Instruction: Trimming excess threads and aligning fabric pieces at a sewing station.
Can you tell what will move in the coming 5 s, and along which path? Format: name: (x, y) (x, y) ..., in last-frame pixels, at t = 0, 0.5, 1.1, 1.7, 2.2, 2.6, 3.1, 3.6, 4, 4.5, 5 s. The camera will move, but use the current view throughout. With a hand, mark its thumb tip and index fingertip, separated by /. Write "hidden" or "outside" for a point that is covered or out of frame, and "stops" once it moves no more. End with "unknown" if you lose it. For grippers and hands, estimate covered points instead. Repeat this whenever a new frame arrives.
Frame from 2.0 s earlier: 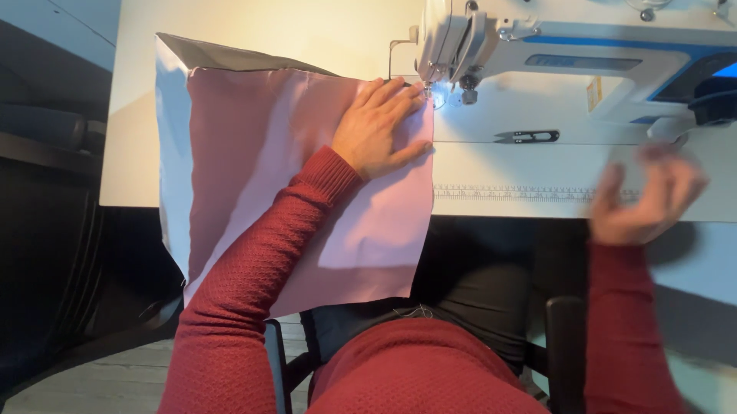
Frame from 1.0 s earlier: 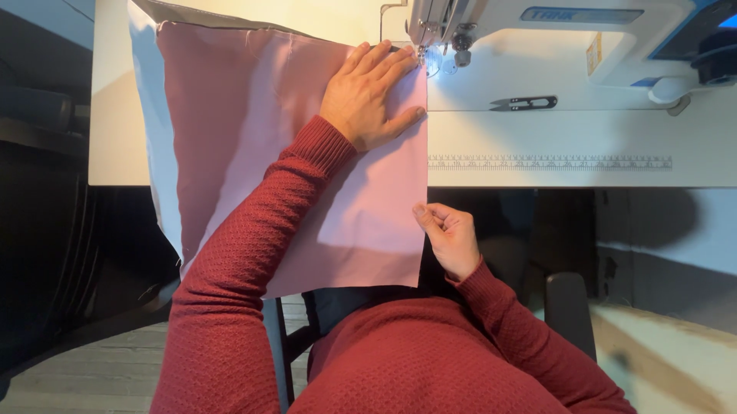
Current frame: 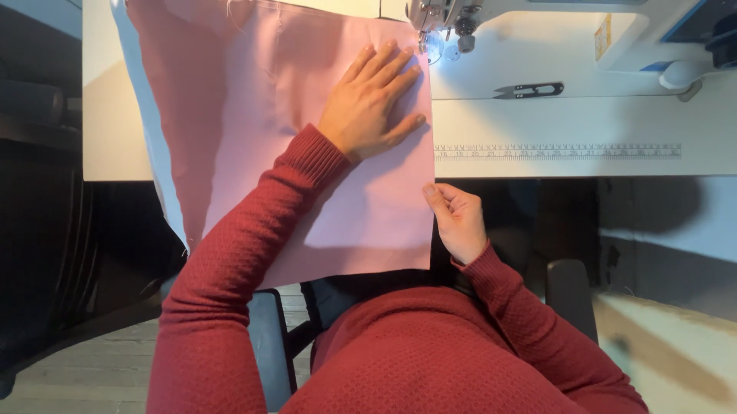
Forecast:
pink, blue and black sewn fabric piece: (288, 136) (288, 126) (288, 120) (290, 116) (292, 110) (292, 106) (297, 115) (294, 118) (291, 116) (293, 115) (285, 101)
left hand: (419, 116)/(413, 64) (428, 88)/(419, 47) (431, 79)/(419, 10) (430, 72)/(415, 6) (429, 63)/(411, 5) (419, 82)/(407, 25) (409, 235)/(422, 168) (407, 234)/(416, 169) (391, 223)/(395, 185) (395, 210)/(400, 192) (392, 208)/(398, 185)
right hand: (426, 190)/(419, 197) (427, 183)/(426, 205) (425, 180)/(423, 201) (424, 186)/(420, 201) (426, 186)/(416, 197) (425, 186)/(416, 195) (418, 194)/(414, 203) (416, 200)/(417, 213) (414, 200)/(416, 216) (420, 201)/(424, 221) outside

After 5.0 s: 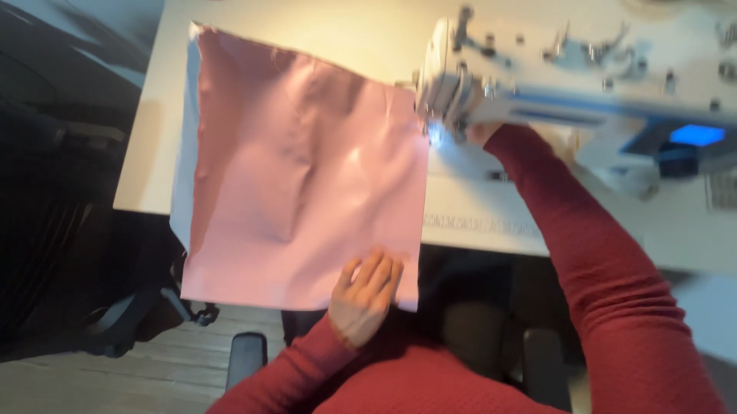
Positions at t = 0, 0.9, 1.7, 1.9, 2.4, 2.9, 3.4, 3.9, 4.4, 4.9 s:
pink, blue and black sewn fabric piece: (302, 178) (297, 181) (298, 172) (295, 164) (297, 147) (304, 124) (303, 113) (301, 99) (302, 96) (302, 92)
left hand: (386, 279)/(394, 258) (387, 284)/(391, 261) (395, 273)/(397, 250) (390, 265)/(393, 246) (393, 248)/(392, 227) (398, 228)/(399, 206) (399, 210)/(402, 188) (400, 187)/(402, 164) (418, 207)/(407, 150) (420, 199)/(408, 163)
right hand: (474, 92)/(473, 81) (477, 86)/(458, 85) (476, 82)/(463, 81) (480, 88)/(467, 86) (482, 121)/(471, 120) (490, 165)/(482, 164) (486, 177)/(480, 176) (482, 184)/(480, 183) (478, 185)/(479, 184) (465, 126)/(469, 125)

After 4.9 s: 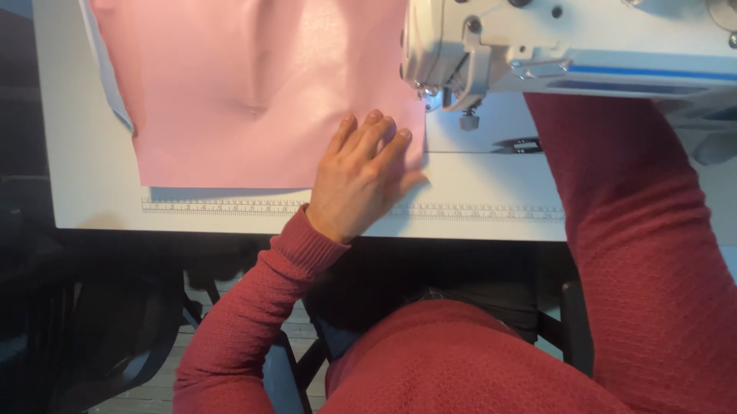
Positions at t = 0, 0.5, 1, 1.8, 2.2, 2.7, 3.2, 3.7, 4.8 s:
pink, blue and black sewn fabric piece: (263, 55) (266, 53) (270, 49) (274, 55) (277, 51) (270, 48) (270, 57) (273, 57) (268, 63)
left hand: (420, 176)/(404, 133) (396, 145)/(390, 125) (384, 148)/(393, 119) (390, 166)/(400, 124) (389, 175)/(407, 116) (392, 177)/(407, 117) (390, 175)/(406, 114) (392, 161)/(408, 101) (390, 143)/(398, 83)
right hand: (468, 74)/(472, 72) (431, 140)/(437, 148) (422, 154)/(420, 133) (428, 161)/(423, 134) (427, 169)/(425, 123) (421, 175)/(422, 123) (423, 173)/(423, 121) (423, 161)/(423, 112) (639, 167)/(669, 139)

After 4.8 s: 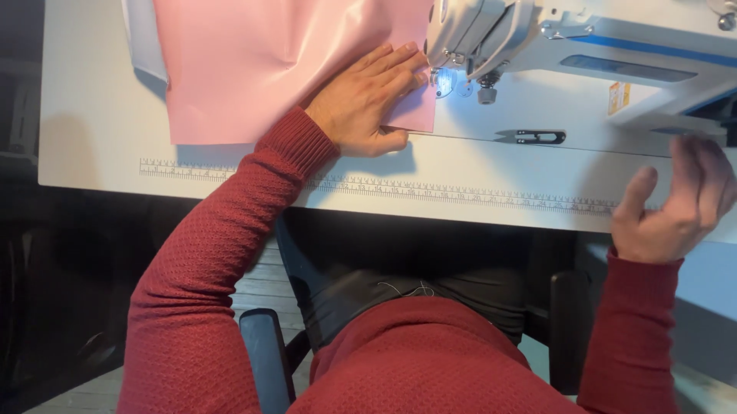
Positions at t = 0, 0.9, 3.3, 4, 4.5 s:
pink, blue and black sewn fabric piece: (288, 37) (283, 39) (293, 23) (232, 64) (227, 93)
black thread snips: (533, 136) (533, 136) (533, 136) (544, 155) (437, 165)
left hand: (401, 129)/(414, 71) (401, 141)/(417, 76) (409, 143)/(418, 91) (374, 172)/(371, 128) (370, 171)/(380, 144)
right hand: (642, 166)/(671, 140) (638, 180)/(656, 154) unknown

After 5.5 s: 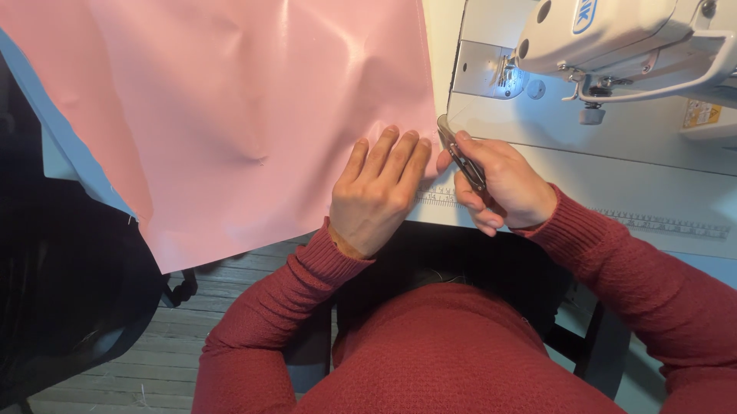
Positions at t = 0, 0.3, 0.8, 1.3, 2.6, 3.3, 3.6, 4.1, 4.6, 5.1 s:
pink, blue and black sewn fabric piece: (248, 98) (247, 101) (247, 97) (258, 94) (227, 196) (622, 407) outside outside (555, 382) (588, 378)
black thread snips: (464, 161) (461, 162) (465, 165) (460, 161) (700, 153) outside stops
left hand: (413, 165)/(418, 139) (409, 160)/(420, 123) (418, 161)/(424, 128) (420, 154)/(425, 126) (303, 280)/(296, 262) unknown
right hand: (465, 132)/(440, 168) (466, 134)/(440, 169) (468, 135)/(448, 171) (464, 130)/(433, 160) (652, 147)/(675, 139) outside outside/(719, 412) outside/(632, 405) (638, 368)/(639, 356) (624, 347)/(620, 340)

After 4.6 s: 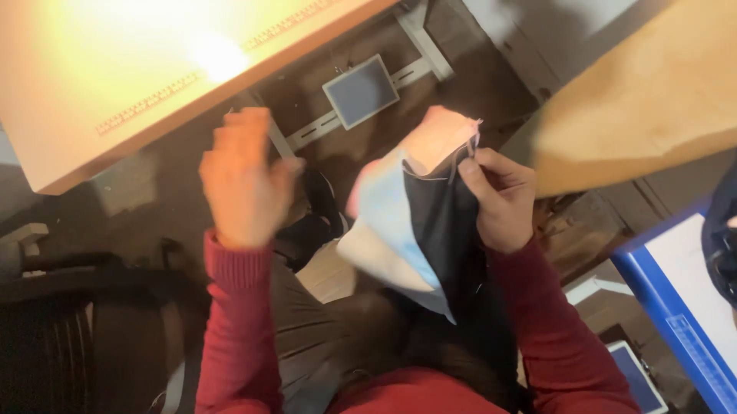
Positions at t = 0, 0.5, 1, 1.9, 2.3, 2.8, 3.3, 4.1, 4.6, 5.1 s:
pink, blue and black sewn fabric piece: (415, 213) (406, 183) (389, 165) (374, 191) (363, 225) (343, 225) (336, 231) (341, 291) (341, 298) (342, 278)
black thread snips: outside outside outside outside outside outside (357, 8) (319, 296) (323, 295) (354, 310)
left hand: (285, 156)/(262, 119) (373, 172)/(383, 155) (358, 184)/(356, 179) (364, 166)/(350, 158) (371, 130)/(367, 123) (346, 108)/(336, 105) (346, 121)/(333, 120) (375, 217)/(354, 212) (375, 223)/(356, 215) (368, 169)/(355, 159)
right hand: (466, 166)/(462, 157) (440, 153)/(436, 150) (439, 139)/(436, 130) (411, 164)/(406, 162) (426, 154)/(410, 147) outside (422, 1)/outside (411, 215)/(424, 214) (414, 225)/(416, 231) (427, 259)/(432, 222)

